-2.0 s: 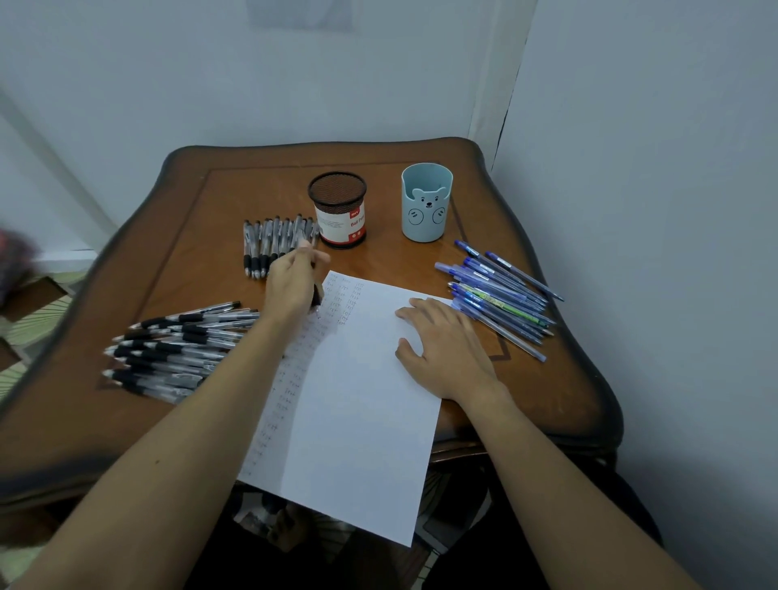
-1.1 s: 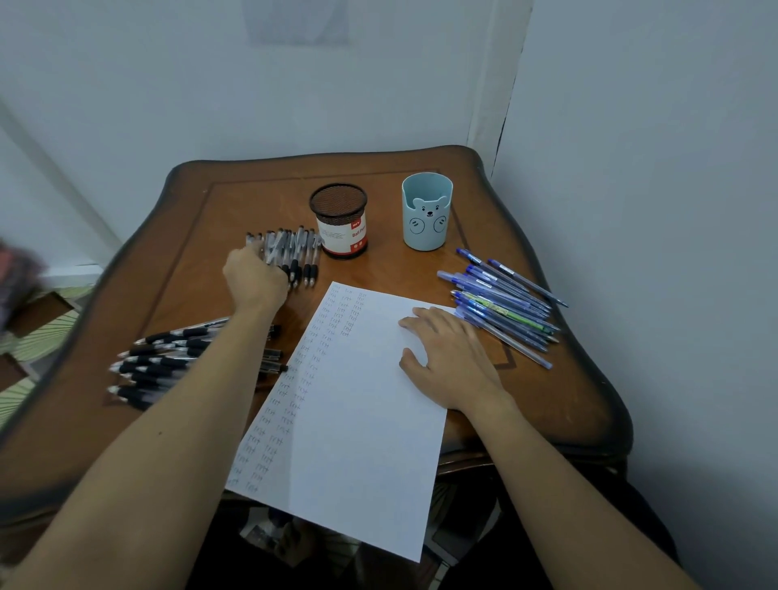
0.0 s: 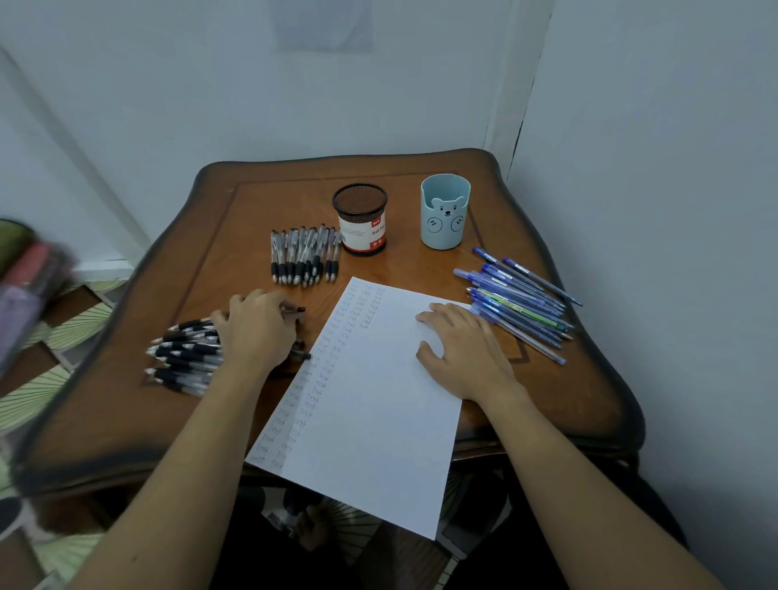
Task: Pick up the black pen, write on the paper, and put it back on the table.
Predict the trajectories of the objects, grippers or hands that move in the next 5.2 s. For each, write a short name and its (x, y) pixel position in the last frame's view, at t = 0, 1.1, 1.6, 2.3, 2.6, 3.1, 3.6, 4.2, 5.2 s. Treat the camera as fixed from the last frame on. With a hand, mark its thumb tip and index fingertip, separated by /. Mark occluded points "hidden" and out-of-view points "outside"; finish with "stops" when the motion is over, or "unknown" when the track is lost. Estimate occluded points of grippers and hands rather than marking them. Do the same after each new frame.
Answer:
black retractable pen: (277, 313) (332, 282) (325, 291) (329, 281) (331, 280) (337, 282) (339, 285) (340, 291) (269, 246)
left hand: (288, 310)/(290, 302) (337, 251)/(366, 257) (347, 306)/(342, 311) (340, 308)/(339, 307) (340, 309)/(340, 307) (346, 311)/(341, 309) (348, 311)/(344, 311) (333, 265)/(349, 272) (264, 260)/(254, 244)

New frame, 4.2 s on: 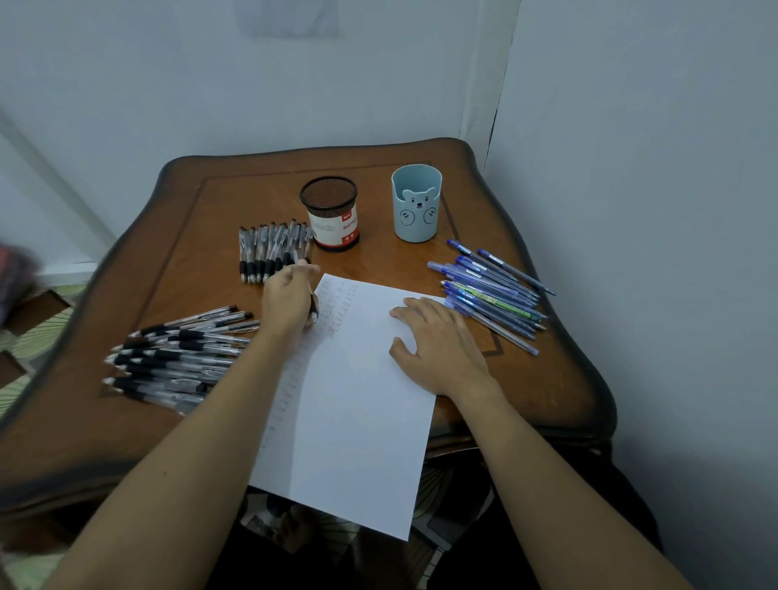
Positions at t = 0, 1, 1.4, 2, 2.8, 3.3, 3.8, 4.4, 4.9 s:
black retractable pen: (308, 290) (232, 245) (232, 258) stops
black retractable pen: hidden hidden hidden (239, 313) (267, 276) (312, 294) (299, 291) (286, 283) (293, 283)
left hand: (302, 262)/(319, 269) (230, 260)/(219, 243) (242, 279)/(249, 279) (260, 307)/(260, 299) (298, 240)/(312, 251) (293, 264)/(340, 279) (342, 286)/(332, 287) (309, 311)/(305, 312) (312, 307)/(313, 308)

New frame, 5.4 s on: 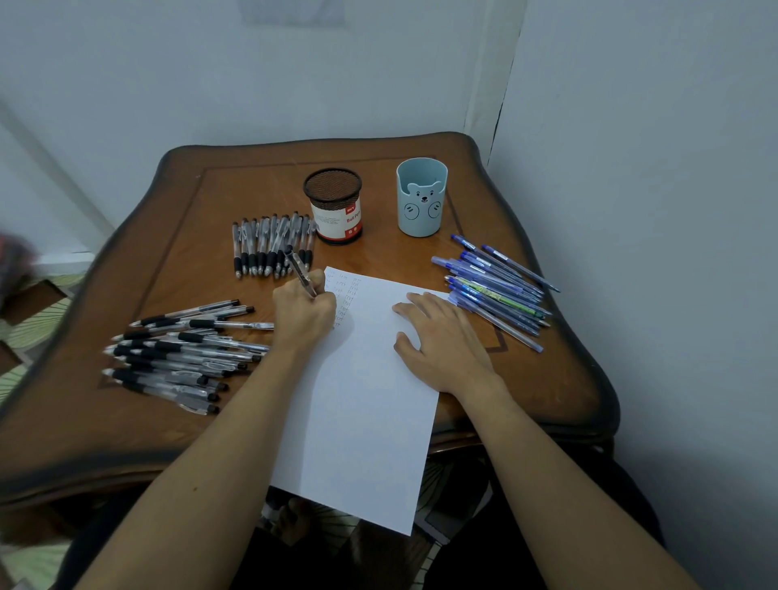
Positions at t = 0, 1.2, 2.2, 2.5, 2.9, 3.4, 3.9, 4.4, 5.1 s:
black retractable pen: (301, 275) (311, 270) (237, 233) (235, 248) stops
black retractable pen: (229, 325) (229, 325) (229, 325) (229, 325) (232, 315) (236, 303) (231, 305) (288, 295) (288, 300)
left hand: (315, 304)/(312, 305) (323, 257)/(318, 269) (255, 261)/(241, 221) (258, 257)/(258, 226) (280, 291)/(291, 283) (269, 296)/(269, 289) (317, 264)/(302, 307) (297, 254)/(334, 256) (316, 304)/(311, 311)

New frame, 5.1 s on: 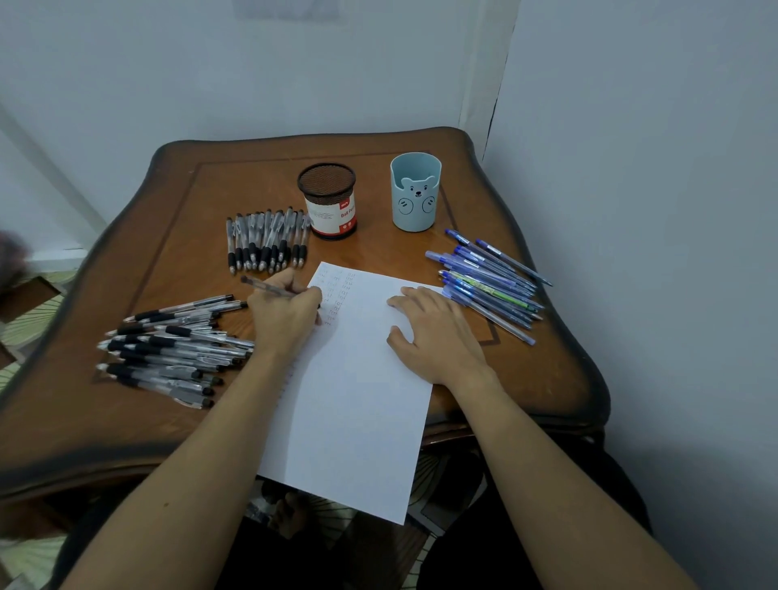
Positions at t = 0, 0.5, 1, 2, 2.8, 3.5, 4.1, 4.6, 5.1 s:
black retractable pen: (277, 290) (285, 278) (286, 277) (290, 281) (290, 276) (225, 234) (227, 243) stops
black retractable pen: (207, 310) (207, 310) (207, 310) (207, 310) hidden hidden hidden (254, 270) (283, 279)
left hand: (310, 298)/(305, 306) (303, 307)/(299, 305) (301, 308)/(296, 306) (308, 310)/(303, 313) (288, 243)/(304, 263) (230, 259)/(229, 246) (239, 271)/(246, 265) (250, 271)/(255, 263) (310, 261)/(318, 299)

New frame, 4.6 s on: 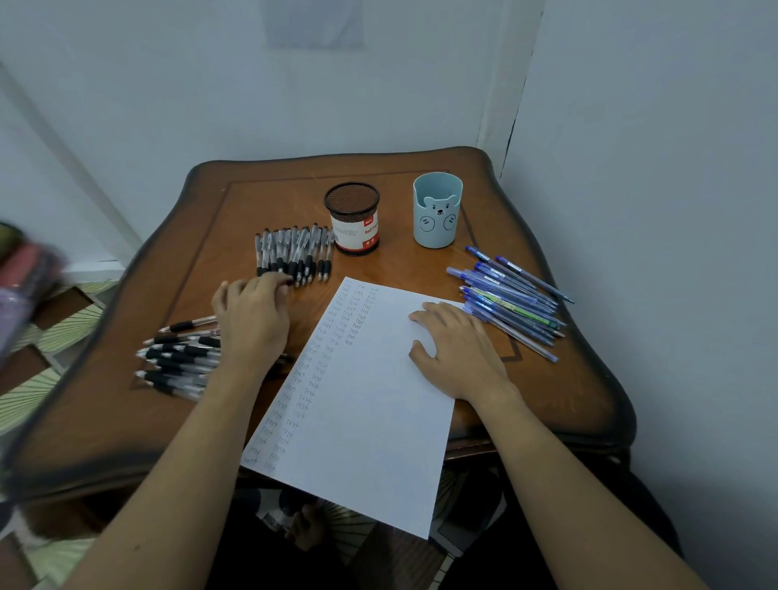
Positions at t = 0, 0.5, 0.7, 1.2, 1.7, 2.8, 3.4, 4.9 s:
black retractable pen: (284, 285) (316, 294) (327, 283) (321, 305) (305, 308) (309, 300) (314, 303) (270, 246)
left hand: (279, 285)/(283, 278) (339, 277)/(345, 313) (355, 272)/(365, 284) (326, 279)/(345, 301) (334, 325)/(324, 329) (326, 325)/(321, 325) (329, 326)/(323, 329) (275, 252)/(291, 265)

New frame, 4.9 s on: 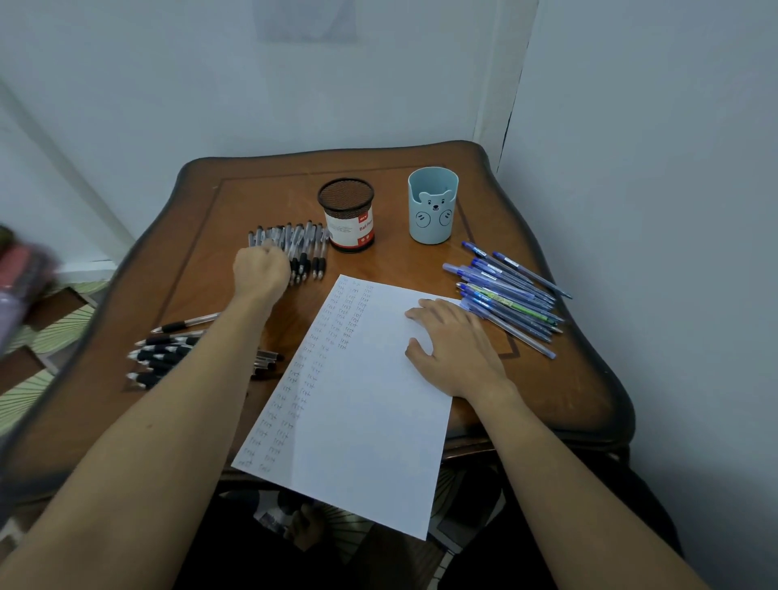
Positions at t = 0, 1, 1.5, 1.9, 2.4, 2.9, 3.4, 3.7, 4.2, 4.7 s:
black retractable pen: (198, 321) (237, 311) (299, 290) (305, 297) (298, 320) (308, 315) (299, 301) stops
left hand: (268, 250)/(284, 263) (237, 309)/(230, 317) (321, 267)/(315, 302) (336, 268)/(307, 322) (307, 280)/(323, 260) (340, 313)/(335, 319) (319, 329)/(312, 328) (318, 327)/(315, 327) (319, 327)/(314, 327) (327, 328)/(320, 330)

